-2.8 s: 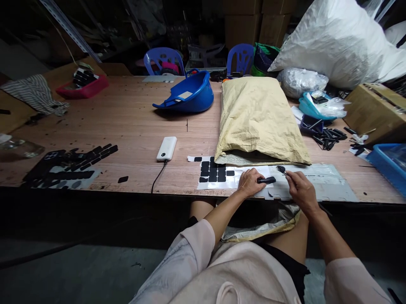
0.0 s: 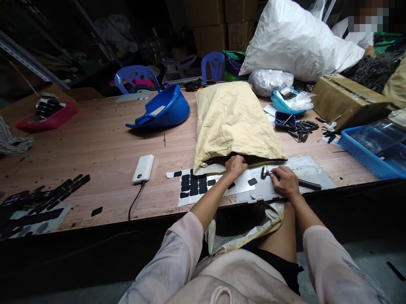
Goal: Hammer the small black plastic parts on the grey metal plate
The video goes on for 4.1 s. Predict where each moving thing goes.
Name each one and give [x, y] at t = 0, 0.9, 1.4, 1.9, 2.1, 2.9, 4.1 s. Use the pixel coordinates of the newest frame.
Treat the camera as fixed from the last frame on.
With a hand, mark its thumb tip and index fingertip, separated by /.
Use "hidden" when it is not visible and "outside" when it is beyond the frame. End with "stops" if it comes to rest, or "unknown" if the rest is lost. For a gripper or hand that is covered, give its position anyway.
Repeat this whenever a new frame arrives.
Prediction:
small hammer with black handle: [289, 179] [290, 180] [274, 192] [276, 186] [269, 193] [281, 179] [283, 180]
right hand: [272, 174]/[271, 173] [271, 173]/[269, 171] [260, 184]/[257, 178] [262, 182]/[258, 174] [256, 186]/[251, 178] [267, 172]/[266, 169] [266, 172]/[266, 170]

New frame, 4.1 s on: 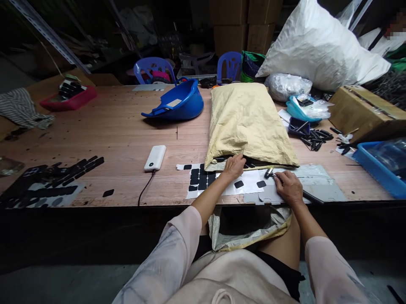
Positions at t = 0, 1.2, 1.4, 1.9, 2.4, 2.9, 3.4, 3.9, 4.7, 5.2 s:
small hammer with black handle: [292, 187] [294, 186] [293, 188] [283, 197] [278, 197] [292, 186] stops
small black plastic part: hidden [258, 184] [257, 184] [256, 182] [255, 182] [258, 183] [258, 197] hidden hidden hidden
small black plastic part: hidden hidden hidden hidden hidden hidden hidden hidden [256, 175] [256, 185]
left hand: [241, 164]/[245, 166] [255, 187]/[255, 183] [255, 186]/[256, 183] [256, 185]/[257, 183] [255, 185]/[255, 176] [256, 186]/[255, 183] [257, 201]/[258, 197] [243, 226]/[244, 223] [256, 177]/[254, 173] [256, 188]/[255, 184]
right hand: [276, 176]/[275, 174] [277, 176]/[275, 174] [278, 178]/[275, 174] [271, 190]/[266, 183] [265, 189]/[260, 183] [277, 177]/[274, 172] stops

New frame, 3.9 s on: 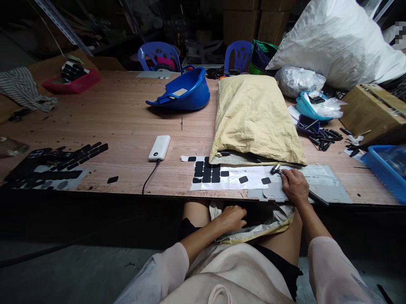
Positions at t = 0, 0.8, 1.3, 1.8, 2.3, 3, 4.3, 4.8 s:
small hammer with black handle: [298, 185] [298, 186] [298, 185] [288, 197] [286, 195] [300, 185] stops
small black plastic part: hidden [260, 171] [260, 181] [260, 181] [260, 180] [261, 181] hidden hidden
left hand: [244, 220]/[245, 217] [260, 174]/[259, 170] [259, 184]/[258, 180] [260, 183]/[259, 180] [260, 184]/[259, 180] [260, 184]/[259, 181] [224, 155]/[226, 153] [258, 180]/[257, 177]
right hand: [282, 174]/[281, 171] [282, 174]/[280, 171] [282, 174]/[281, 171] [277, 187]/[271, 180] [273, 186]/[268, 179] [283, 174]/[281, 170] stops

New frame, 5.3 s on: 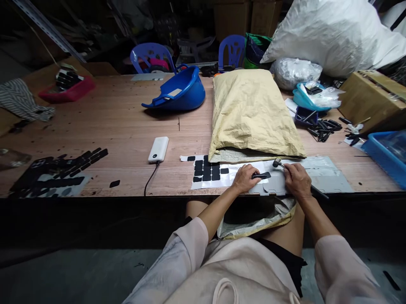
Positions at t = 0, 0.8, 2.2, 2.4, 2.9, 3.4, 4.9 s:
small hammer with black handle: [299, 178] [287, 188] [299, 176] [298, 177] [298, 176] [298, 176] [291, 189]
small black plastic part: [261, 176] [261, 175] [256, 217] hidden hidden hidden hidden
small black plastic part: hidden hidden hidden hidden hidden [227, 152] [259, 176]
left hand: [259, 178]/[259, 175] [260, 178]/[260, 175] [254, 219]/[254, 214] [245, 222]/[247, 215] [227, 150]/[223, 151] [228, 155]/[226, 156] [260, 178]/[260, 174]
right hand: [285, 169]/[282, 165] [277, 182]/[270, 170] [281, 168]/[278, 164] [281, 168]/[279, 164] [281, 168]/[279, 164] [281, 168]/[278, 165] [279, 181]/[272, 173]

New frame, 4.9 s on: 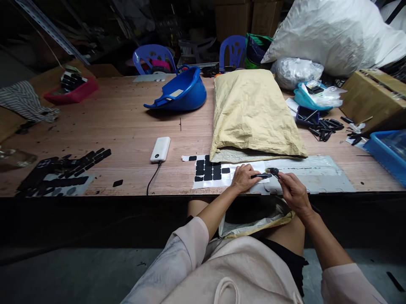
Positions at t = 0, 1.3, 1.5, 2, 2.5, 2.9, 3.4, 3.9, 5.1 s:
small hammer with black handle: [292, 188] [299, 174] [300, 175] [299, 174] [300, 175] [300, 175] [299, 175] [300, 175] [286, 190]
small black plastic part: [259, 176] [259, 176] [258, 176] [256, 213] hidden hidden hidden hidden hidden
left hand: [261, 178]/[261, 174] [257, 179]/[257, 175] [256, 179]/[256, 175] [253, 214]/[255, 210] [253, 180]/[254, 181] [251, 143]/[253, 140] [258, 151]/[257, 148] [261, 178]/[262, 175] [260, 177]/[262, 173]
right hand: [279, 181]/[272, 172] [282, 167]/[279, 163] [283, 167]/[280, 163] [283, 167]/[280, 164] [283, 167]/[280, 165] [282, 167]/[279, 165] [282, 167]/[279, 165] [282, 168]/[279, 165] [275, 180]/[269, 173]

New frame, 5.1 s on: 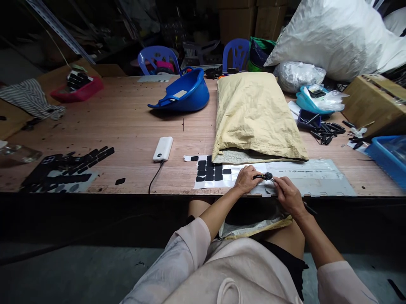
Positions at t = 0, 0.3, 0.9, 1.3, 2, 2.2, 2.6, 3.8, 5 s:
small hammer with black handle: [288, 193] [287, 190] [302, 179] [301, 180] [301, 180] [302, 180] [301, 180] [298, 183] [294, 187]
left hand: [262, 179]/[264, 175] [263, 180]/[262, 164] [263, 179]/[262, 171] [262, 178]/[261, 177] [251, 218]/[253, 215] [254, 173]/[257, 173] [255, 152]/[253, 151] [261, 180]/[260, 177] [261, 181]/[261, 178]
right hand: [277, 183]/[271, 175] [274, 182]/[268, 174] [285, 169]/[283, 166] [285, 170]/[282, 167] [284, 170]/[283, 167] [284, 170]/[283, 167] [284, 170]/[282, 167] [285, 175]/[281, 169] [281, 178]/[277, 171]

